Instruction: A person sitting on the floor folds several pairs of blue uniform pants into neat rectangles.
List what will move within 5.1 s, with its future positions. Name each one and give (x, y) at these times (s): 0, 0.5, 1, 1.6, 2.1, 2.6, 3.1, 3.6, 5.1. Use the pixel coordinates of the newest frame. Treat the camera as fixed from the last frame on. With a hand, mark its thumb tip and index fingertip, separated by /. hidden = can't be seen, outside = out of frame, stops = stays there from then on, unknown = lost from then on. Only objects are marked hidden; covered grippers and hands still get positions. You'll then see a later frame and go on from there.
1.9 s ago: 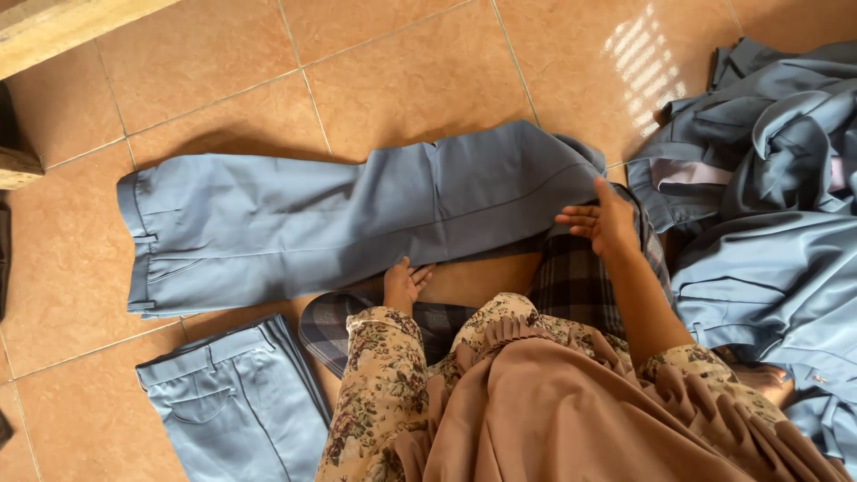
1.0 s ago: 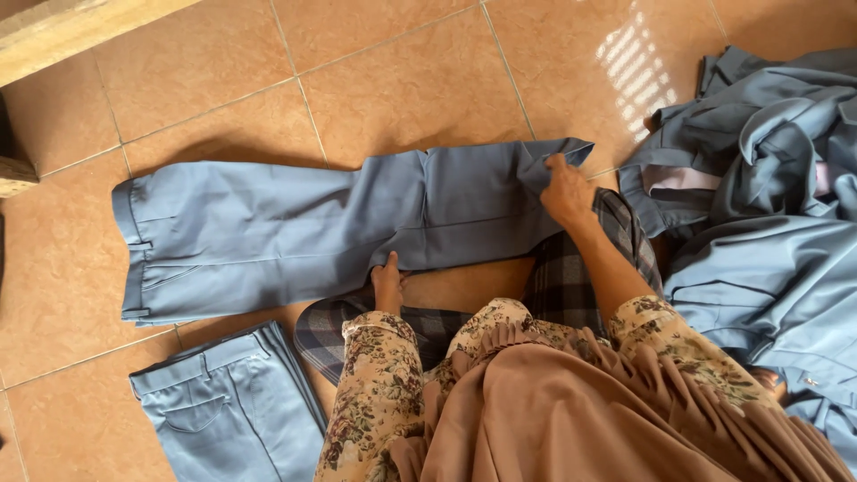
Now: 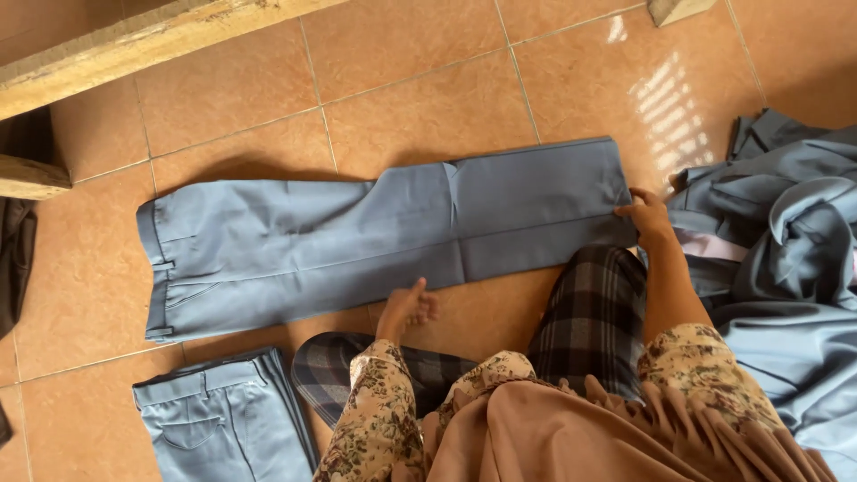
blue uniform pants: (388, 234) (397, 231) (392, 229) (397, 254) (376, 249) (374, 250) (435, 237) (449, 227) (428, 222)
left hand: (418, 273)/(432, 296) (363, 190)/(365, 169) (360, 182)/(354, 163) (510, 250)/(511, 238) (397, 268)/(390, 267) (388, 301)/(380, 277) (471, 306)/(451, 265) (512, 298)/(500, 303) (388, 262)/(371, 242)
right hand: (612, 209)/(630, 191) (619, 210)/(635, 193) (626, 201)/(632, 198) (530, 230)/(544, 181) (490, 248)/(493, 229) (521, 259)/(540, 236) (550, 229)/(563, 192) (420, 251)/(428, 215) (501, 233)/(518, 211)

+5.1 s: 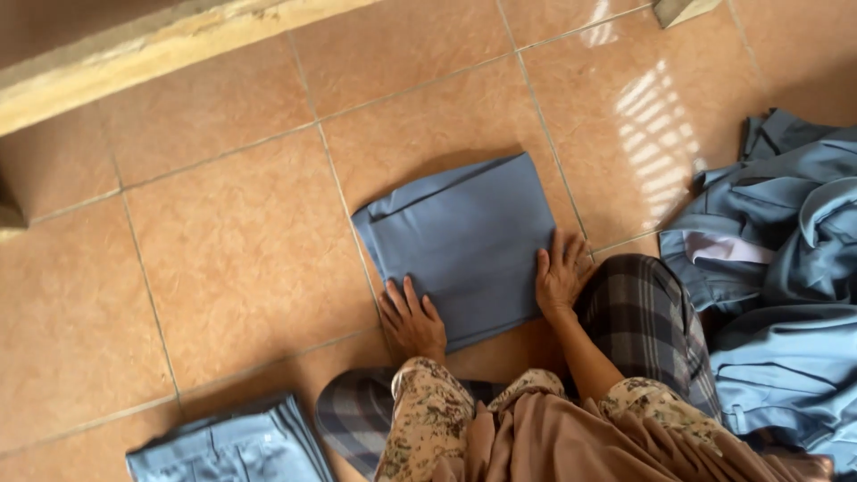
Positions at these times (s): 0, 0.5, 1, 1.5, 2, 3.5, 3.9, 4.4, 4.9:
blue uniform pants: (462, 252) (463, 250) (462, 249) (469, 254) (467, 258) (413, 298) (449, 289) (452, 290) (382, 355)
left hand: (426, 297)/(407, 278) (427, 309)/(410, 285) (426, 305)/(409, 282) (426, 306)/(409, 283) (422, 310)/(406, 288) (451, 294)/(421, 280) (424, 353)/(403, 364) (446, 353)/(423, 349) (340, 448)/(335, 435)
right hand: (534, 256)/(549, 233) (478, 232)/(477, 202) (489, 221)/(484, 192) (517, 178)/(533, 165) (520, 241)/(526, 209) (463, 338)/(450, 332) (488, 324)/(472, 334) (514, 281)/(506, 283) (428, 263)/(422, 253)

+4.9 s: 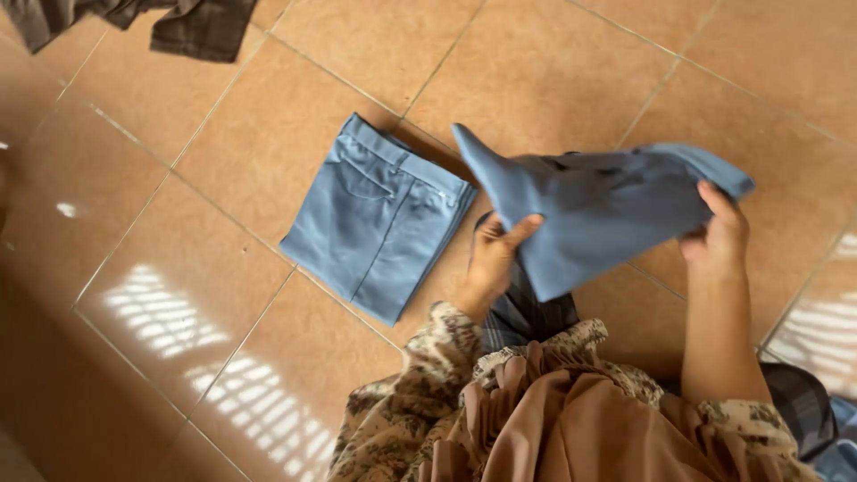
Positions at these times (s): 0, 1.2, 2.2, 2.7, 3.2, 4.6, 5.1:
blue uniform pants: (603, 208) (368, 210) stops
left hand: (532, 224)/(528, 215) (334, 251)/(302, 247) (515, 178)/(491, 148) (615, 210)/(604, 173) (735, 279)/(740, 241) outside (796, 351)/(831, 318)
right hand: (704, 188)/(701, 178) (428, 180)/(430, 146) (528, 184)/(543, 146) (628, 214)/(662, 182) (764, 288)/(819, 279) outside outside

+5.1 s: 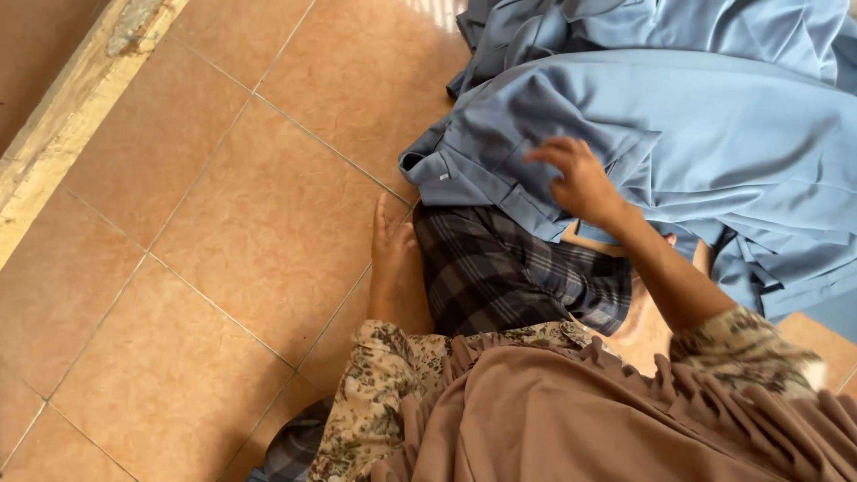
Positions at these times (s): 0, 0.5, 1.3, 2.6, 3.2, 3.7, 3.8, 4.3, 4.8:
blue uniform pants: (669, 141) (668, 136) (644, 126) (580, 159) (566, 173) (563, 173) (562, 171) (561, 154) (457, 168)
left hand: (411, 223)/(383, 195) (452, 186)/(428, 165) (429, 218)/(419, 211) (379, 238)/(374, 250) (349, 234)/(354, 247) (378, 228)/(356, 237) (381, 229)/(358, 232) (303, 174)/(282, 181) (223, 284)/(202, 293)
right hand: (561, 182)/(527, 155) (550, 200)/(546, 197) (565, 194)/(534, 185) (436, 216)/(429, 188) (418, 250)/(406, 240) (419, 249)/(414, 253) (427, 244)/(409, 246) (565, 170)/(556, 171) (467, 177)/(451, 174)

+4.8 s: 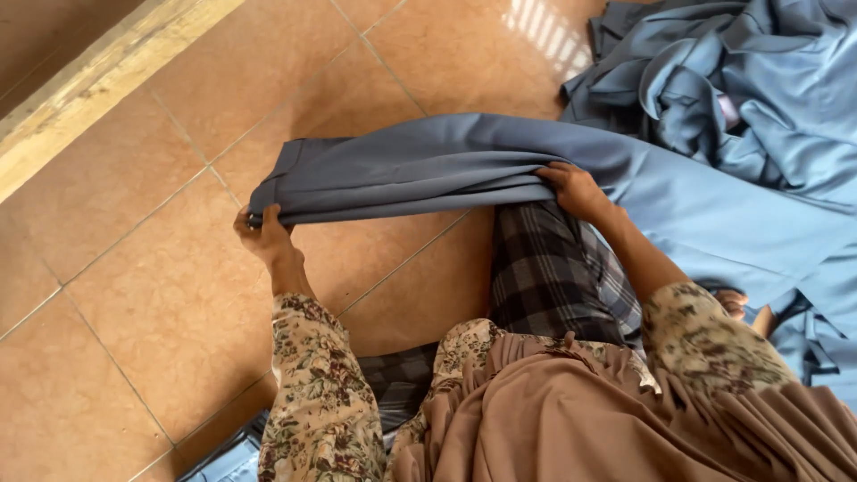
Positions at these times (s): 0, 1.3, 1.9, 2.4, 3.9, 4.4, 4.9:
blue uniform pants: (562, 167) (372, 235) (377, 229) (279, 290) (273, 303) (274, 299) (336, 256)
left hand: (273, 203)/(249, 205) (342, 305)/(341, 297) (321, 301)/(304, 287) (250, 350)/(220, 344) (331, 323)/(330, 304) (322, 310)/(317, 299) (314, 311)/(323, 320)
right hand: (549, 179)/(533, 171) (374, 230)/(363, 229) (438, 237)/(419, 213) (447, 224)/(442, 205) (436, 189)/(445, 174) (411, 163)/(416, 152) (497, 126)/(505, 127)

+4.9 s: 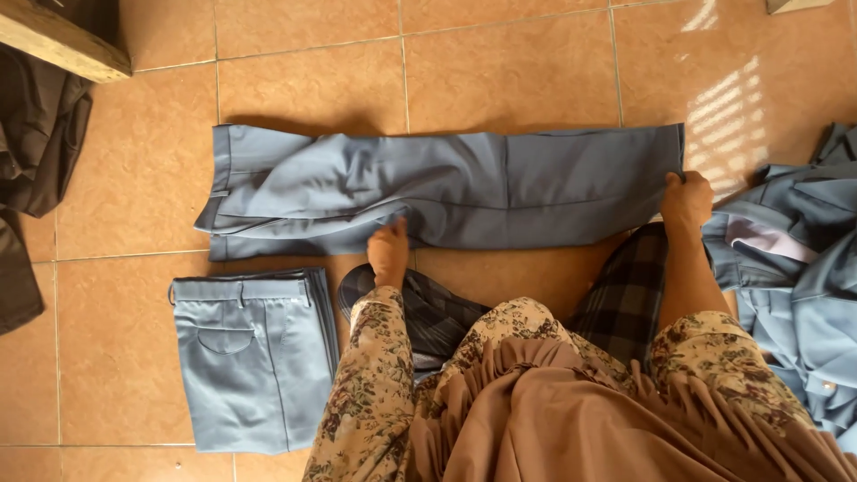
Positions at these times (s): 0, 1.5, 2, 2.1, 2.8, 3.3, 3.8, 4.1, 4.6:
blue uniform pants: (449, 190) (472, 188) (490, 192) (482, 195) (508, 199) (427, 213) (415, 203) stops
left hand: (401, 223)/(399, 235) (251, 207)/(234, 223) (299, 232)/(307, 239) (289, 230)/(293, 239) (529, 251)/(502, 200) (566, 304)/(562, 283) (455, 232)/(431, 215) (435, 229)/(413, 219) (422, 228)/(414, 227)
right hand: (673, 178)/(677, 183) (752, 208)/(754, 216) (745, 209)/(748, 221) (735, 204)/(737, 220) (807, 175)/(789, 165) (533, 171)/(536, 142) (582, 206)/(585, 198) (563, 190)/(566, 175) (553, 202)/(558, 192)

